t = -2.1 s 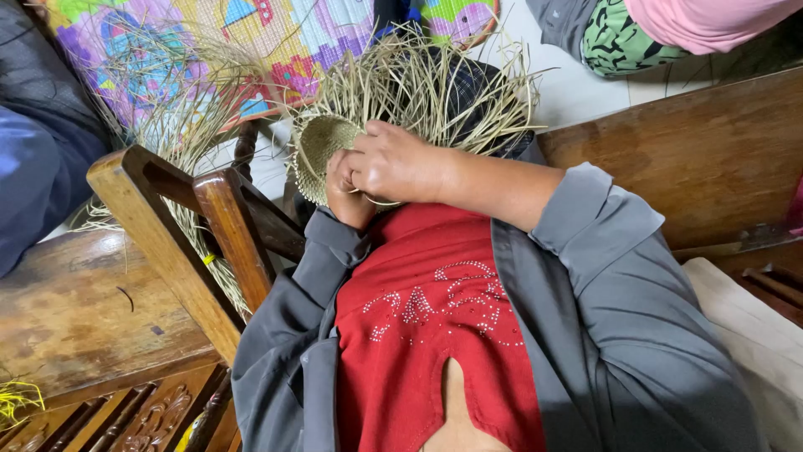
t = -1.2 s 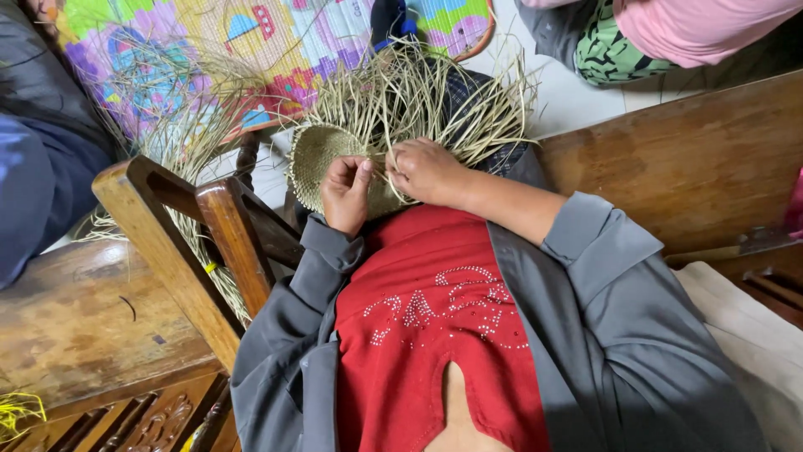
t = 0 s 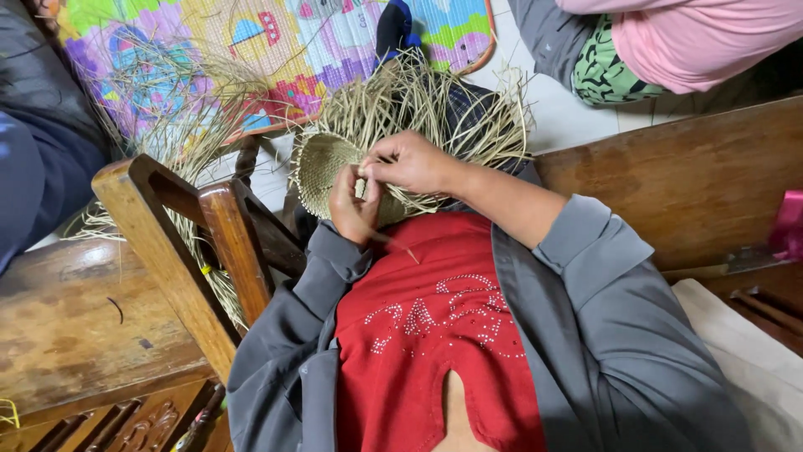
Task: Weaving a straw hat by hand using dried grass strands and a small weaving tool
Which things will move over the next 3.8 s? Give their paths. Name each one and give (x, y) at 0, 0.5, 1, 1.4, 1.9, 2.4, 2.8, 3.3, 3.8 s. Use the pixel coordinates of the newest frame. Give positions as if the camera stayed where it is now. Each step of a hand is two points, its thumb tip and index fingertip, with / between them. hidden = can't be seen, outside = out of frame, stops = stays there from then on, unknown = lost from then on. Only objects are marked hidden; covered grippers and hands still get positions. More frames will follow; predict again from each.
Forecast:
left hand: (373, 172)/(369, 174) (368, 171)/(371, 174) (364, 167)/(363, 172) (360, 161)/(357, 163) (365, 169)/(357, 170) (358, 168)/(357, 167) (360, 167)/(356, 169) (366, 182)/(363, 177) (344, 176)/(349, 171)
right hand: (365, 176)/(362, 176) (365, 177)/(367, 172) (392, 172)/(390, 175) (374, 167)/(376, 169) (373, 163)/(376, 155) (374, 154)/(383, 148) (383, 162)/(393, 162) (367, 210)/(371, 210) unknown

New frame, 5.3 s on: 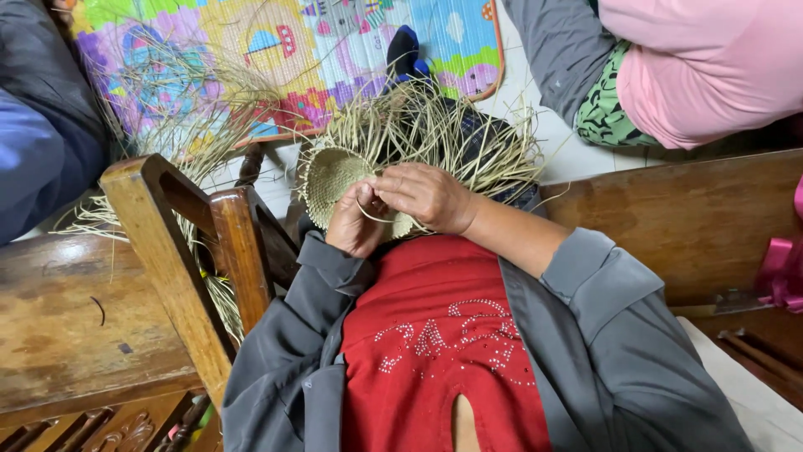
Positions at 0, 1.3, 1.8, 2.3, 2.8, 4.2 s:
partly woven straw hat with loose strands: (351, 183) (356, 187) (356, 187) (357, 181) (364, 189) (368, 189)
right hand: (382, 204)/(377, 197) (383, 189)/(379, 182) (395, 194)/(396, 192) (619, 83)/(691, 56) (394, 192)/(395, 196) (399, 176)/(401, 181)

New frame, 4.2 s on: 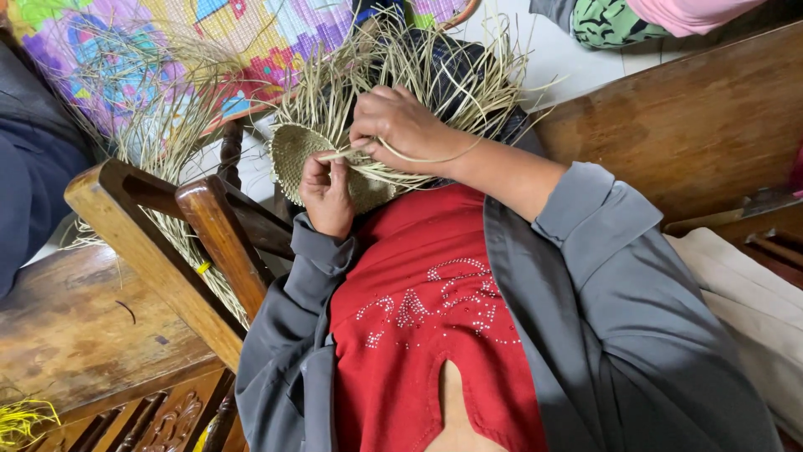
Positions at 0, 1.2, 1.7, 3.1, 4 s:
left hand: (337, 154)/(342, 160) (332, 159)/(333, 159) (336, 162)/(337, 166) (334, 161)/(335, 161) (297, 166)/(294, 175)
right hand: (357, 141)/(361, 145) (364, 128)/(351, 128) (349, 149)/(344, 142) (362, 136)/(345, 131) (440, 54)/(441, 49)

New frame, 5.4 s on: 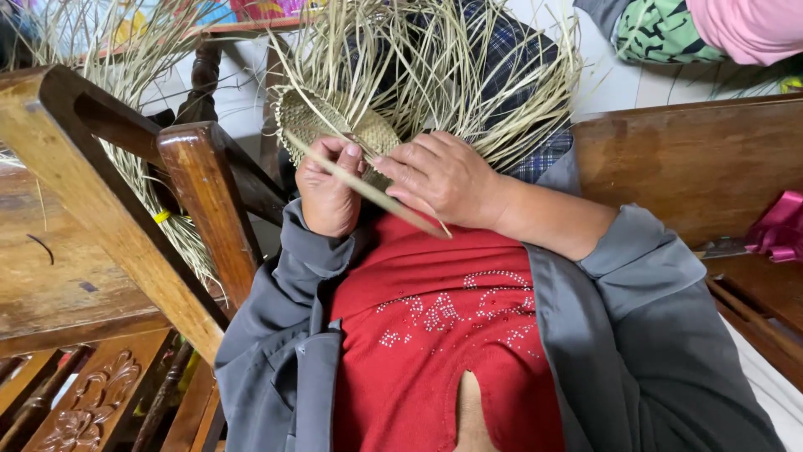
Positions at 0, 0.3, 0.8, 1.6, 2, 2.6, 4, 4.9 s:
left hand: (353, 146)/(353, 148) (356, 145)/(354, 149) (359, 144)/(358, 148) (363, 152)/(362, 155) (371, 155)/(370, 155) (368, 163)/(367, 166) (360, 166)/(371, 151) (371, 152)/(370, 151)
right hand: (387, 189)/(377, 160) (407, 163)/(401, 150) (410, 160)/(403, 149) (361, 156)/(352, 146) (366, 154)/(372, 149) (353, 238)/(352, 224) (384, 179)/(384, 178) (381, 177)/(376, 166)

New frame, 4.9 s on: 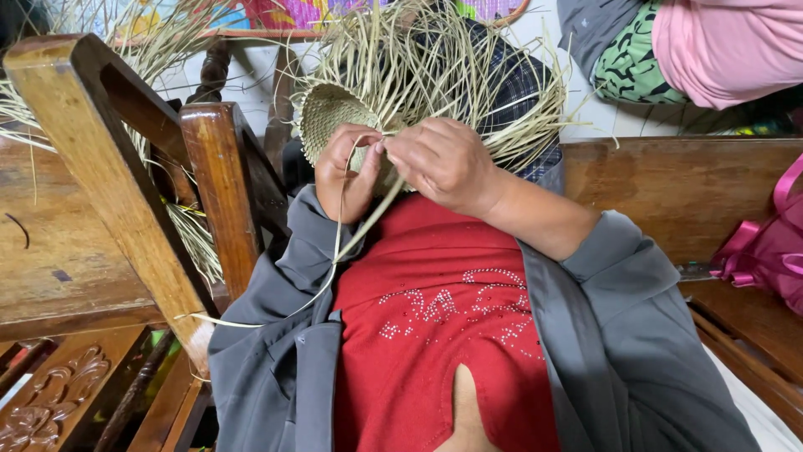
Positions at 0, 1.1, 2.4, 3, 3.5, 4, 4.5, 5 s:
partly woven straw hat with loose strands: (354, 131) (354, 131) (356, 133) (358, 132) (352, 130) (351, 133) (379, 72) (401, 71)
left hand: (381, 143)/(379, 143) (375, 139)/(377, 141) (376, 138)/(377, 144) (353, 127)/(352, 134) (344, 128)/(340, 132) (345, 128)/(345, 131) (338, 135)/(340, 116) (304, 113)/(299, 86)
right hand: (392, 160)/(388, 151) (402, 146)/(403, 148) (406, 152)/(401, 143) (601, 44)/outside (399, 183)/(397, 126) (400, 180)/(399, 140) (456, 104)/(459, 109) (485, 96)/(483, 100)

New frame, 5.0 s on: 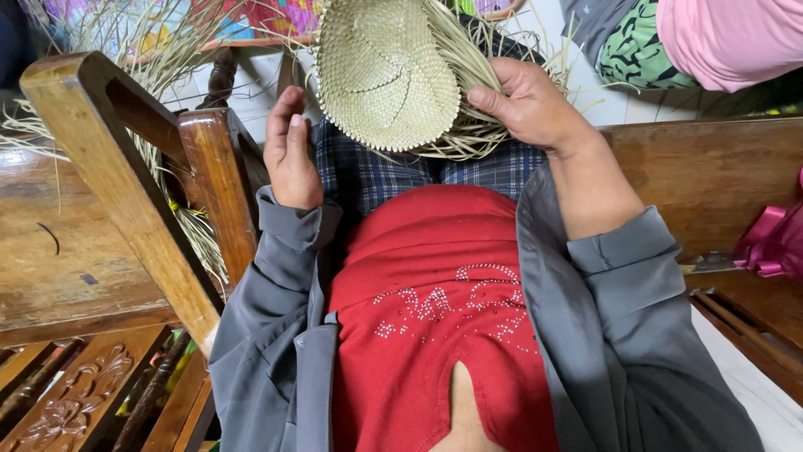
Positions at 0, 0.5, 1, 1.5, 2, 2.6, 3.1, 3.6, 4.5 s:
partly woven straw hat with loose strands: (386, 73) (404, 80) (424, 76) (424, 80) (436, 85) (433, 91) (416, 98) (414, 98) (408, 108)
left hand: (297, 119)/(292, 93) (329, 116)/(335, 106) (331, 115)/(342, 109) (348, 113)/(352, 93) (356, 123)/(361, 118) (366, 132)/(360, 124) (344, 127)/(343, 120) (311, 124)/(329, 111) (338, 134)/(331, 119)
right hand: (470, 93)/(469, 96) (488, 89)/(475, 87) (509, 81)/(497, 85) (507, 87)/(498, 90) (509, 78)/(494, 72) (508, 87)/(502, 89) (498, 116)/(502, 124) (496, 118)/(500, 129) (489, 124)/(496, 138)

